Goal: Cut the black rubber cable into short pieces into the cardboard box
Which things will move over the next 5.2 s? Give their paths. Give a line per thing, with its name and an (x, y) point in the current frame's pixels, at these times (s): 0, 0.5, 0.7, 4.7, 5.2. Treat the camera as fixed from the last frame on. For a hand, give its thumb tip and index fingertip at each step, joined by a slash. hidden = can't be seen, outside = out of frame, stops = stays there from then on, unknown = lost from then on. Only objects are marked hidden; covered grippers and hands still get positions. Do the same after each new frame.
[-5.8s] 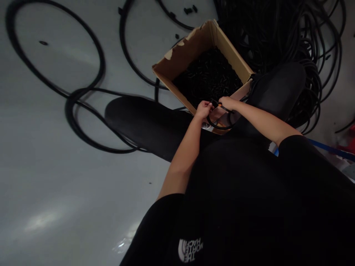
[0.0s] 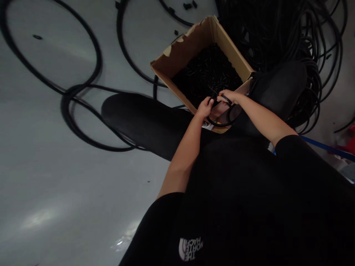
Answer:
right hand: (218, 100)/(219, 101) (218, 102)/(219, 103) (221, 104)/(222, 107) (220, 106)/(218, 106) (217, 101)/(218, 99)

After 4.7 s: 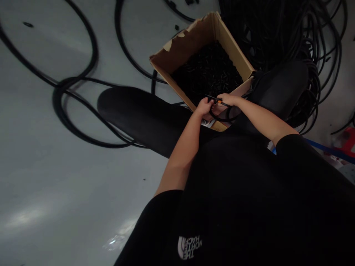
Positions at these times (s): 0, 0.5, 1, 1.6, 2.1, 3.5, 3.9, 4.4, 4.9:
black scissors with orange accent: (219, 100) (219, 93) (219, 94) (222, 94) (223, 97) (221, 100) stops
long black rubber cable: hidden (207, 111) (207, 114) (207, 118) (207, 119) (208, 117) (209, 118) (209, 117) hidden

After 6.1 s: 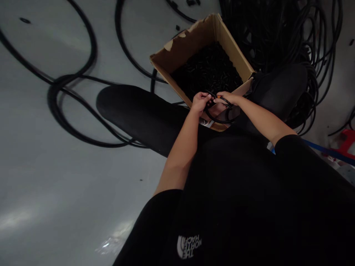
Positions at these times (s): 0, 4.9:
right hand: (213, 103)/(217, 101) (205, 98)/(205, 92)

